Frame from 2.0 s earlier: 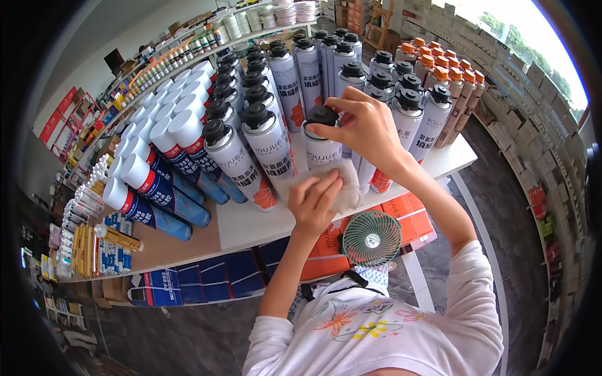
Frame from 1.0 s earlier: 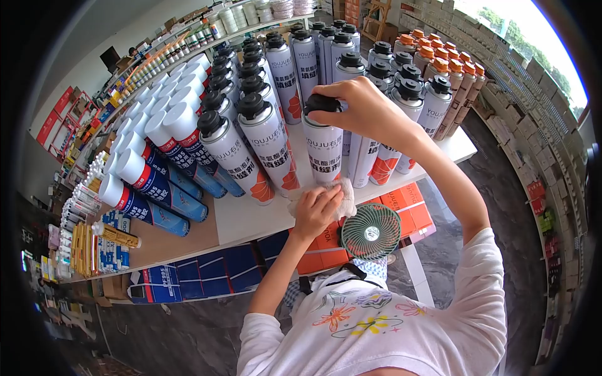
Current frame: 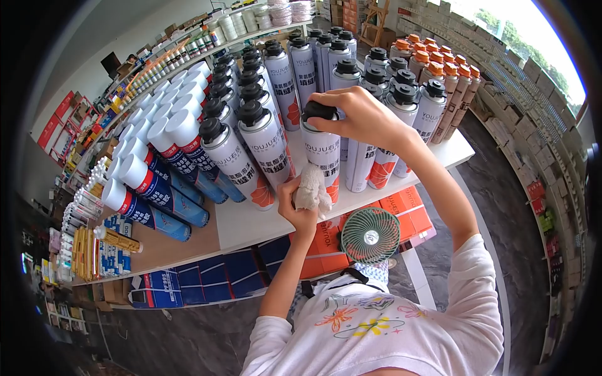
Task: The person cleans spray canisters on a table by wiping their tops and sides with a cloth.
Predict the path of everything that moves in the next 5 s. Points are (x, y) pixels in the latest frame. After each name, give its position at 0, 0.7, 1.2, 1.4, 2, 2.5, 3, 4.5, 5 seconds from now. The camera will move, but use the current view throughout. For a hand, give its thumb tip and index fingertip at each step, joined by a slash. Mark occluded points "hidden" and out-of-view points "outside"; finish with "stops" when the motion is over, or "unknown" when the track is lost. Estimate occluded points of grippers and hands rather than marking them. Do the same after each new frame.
off-white cleaning cloth: (311, 191) (307, 200) (280, 216) (281, 215) (287, 218) stops
white spray canister with black cap: (323, 155) (320, 155) (321, 156) (321, 156) (321, 156) (326, 158) (316, 121) (311, 52) outside
left hand: (317, 187)/(303, 180) (308, 197)/(297, 192) (278, 221)/(283, 207) (284, 224)/(291, 205) (311, 174)/(290, 126) (328, 146)/(314, 101) (309, 102)/(293, 73) (295, 57)/(283, 41) unknown
right hand: (314, 124)/(312, 104) (312, 124)/(310, 100) (332, 121)/(323, 82) (349, 163)/(350, 137) (336, 207)/(332, 205) (338, 206)/(332, 202) (327, 195)/(324, 191) (322, 199)/(316, 197) unknown

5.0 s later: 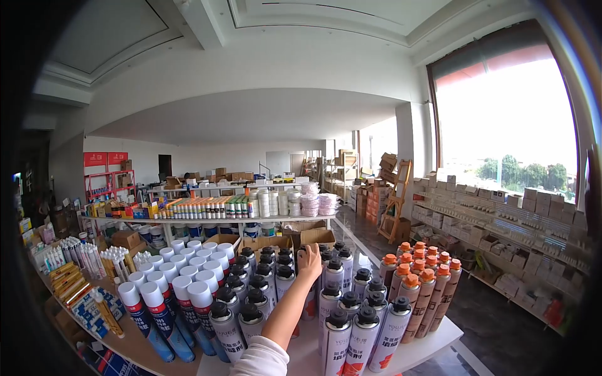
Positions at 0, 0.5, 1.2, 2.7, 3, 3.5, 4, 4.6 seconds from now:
white spray canister with black cap: (304, 290) (306, 292) (308, 311) (294, 342) (296, 341) (295, 347) (299, 357) (288, 352)

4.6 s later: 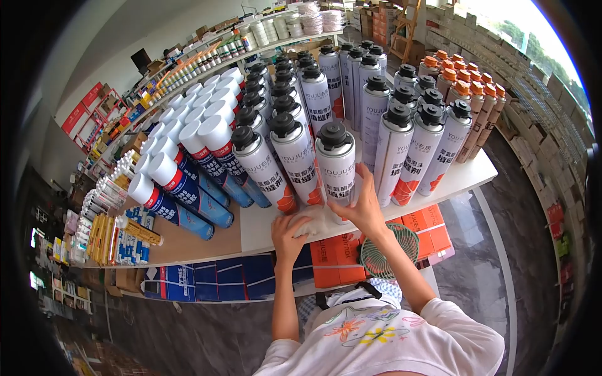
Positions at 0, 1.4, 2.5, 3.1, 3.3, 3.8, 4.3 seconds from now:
off-white cleaning cloth: (309, 226) (337, 124) (354, 138) (335, 112) (333, 120) (365, 136) (358, 118)
white spray canister with black cap: (338, 174) (340, 180) (343, 196) (342, 179) (342, 180) (340, 196) (339, 187)
left hand: (305, 233)/(306, 219) (322, 136)/(335, 112) (340, 150)/(358, 128) (334, 118)/(328, 101) (326, 137)/(322, 109) (352, 140)/(364, 125) (351, 119)/(350, 100)
right hand: (331, 204)/(362, 164) (325, 164)/(340, 135) (329, 167)/(340, 142) (325, 165)/(345, 129) (326, 164)/(347, 129) (334, 156)/(345, 138) (330, 167)/(348, 133)

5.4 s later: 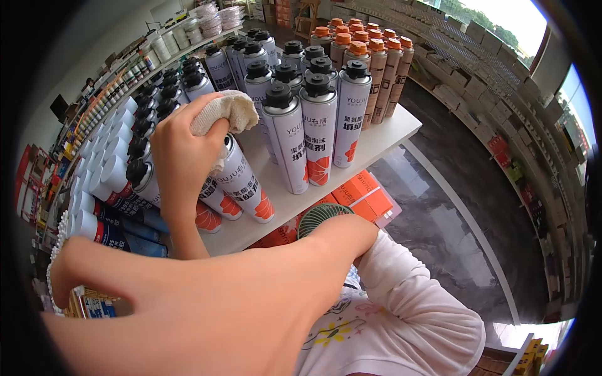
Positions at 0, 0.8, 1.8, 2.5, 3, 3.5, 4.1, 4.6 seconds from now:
off-white cleaning cloth: (226, 115) (219, 136) (186, 174) (219, 168) (175, 175) (198, 199) (199, 237) (244, 242)
left hand: (220, 118)/(217, 97) (210, 151)/(215, 118) (179, 198)/(167, 163) (223, 201)/(229, 169) (175, 197)/(159, 164) (193, 210)/(183, 186) (195, 243)/(185, 223) (243, 252)/(222, 222)
right hand: (194, 360)/outside (223, 193)/(237, 144) (227, 187)/(237, 143) (236, 192)/(243, 146) (226, 189)/(241, 145) (228, 186)/(243, 142) (241, 189)/(237, 143) (261, 230)/(254, 179)

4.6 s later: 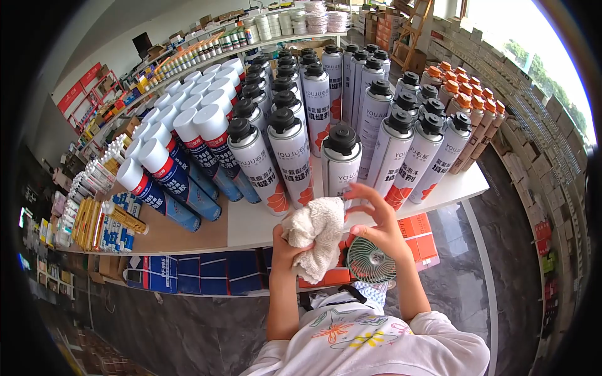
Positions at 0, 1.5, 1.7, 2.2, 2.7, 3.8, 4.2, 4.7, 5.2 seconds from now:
off-white cleaning cloth: (315, 235) (309, 154) (310, 157) (323, 166) (316, 150) (348, 183) (302, 172) (324, 179) (308, 205)
white spray canister with black cap: (340, 172) (338, 183) (337, 184) (341, 182) (342, 179) (337, 160) (335, 179) (340, 188) (335, 191)
left hand: (311, 244)/(301, 210) (315, 157)/(318, 133) (312, 157)/(314, 132) (320, 167)/(329, 144) (312, 154)/(320, 128) (342, 182)/(353, 159) (306, 170)/(304, 144) (317, 182)/(324, 158) (314, 207)/(316, 184)
right hand: (347, 231)/(356, 184) (334, 142)/(331, 123) (339, 144)/(331, 127) (349, 142)/(336, 121) (355, 138)/(341, 121) (353, 140)/(344, 125) (342, 135)/(330, 119) (345, 139)/(329, 131) (335, 146)/(327, 133)

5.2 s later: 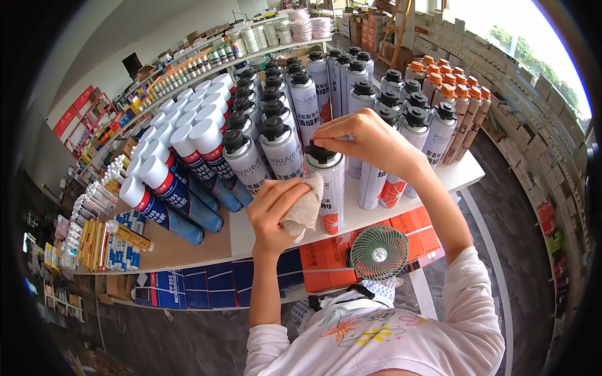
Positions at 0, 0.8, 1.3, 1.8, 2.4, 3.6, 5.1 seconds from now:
off-white cleaning cloth: (303, 205) (305, 175) (295, 182) (281, 196) (275, 186) (287, 184) (301, 170)
left hand: (308, 206)/(308, 184) (294, 175)/(297, 154) (291, 185)/(301, 162) (280, 202)/(286, 173) (278, 188)/(274, 161) (291, 188)/(287, 160) (297, 176)/(303, 149)
right hand: (322, 146)/(314, 136) (314, 148)/(315, 131) (311, 149)/(312, 136) (318, 151)/(309, 135) (318, 157)/(309, 140) (312, 158)/(315, 136) (324, 143)/(313, 133)

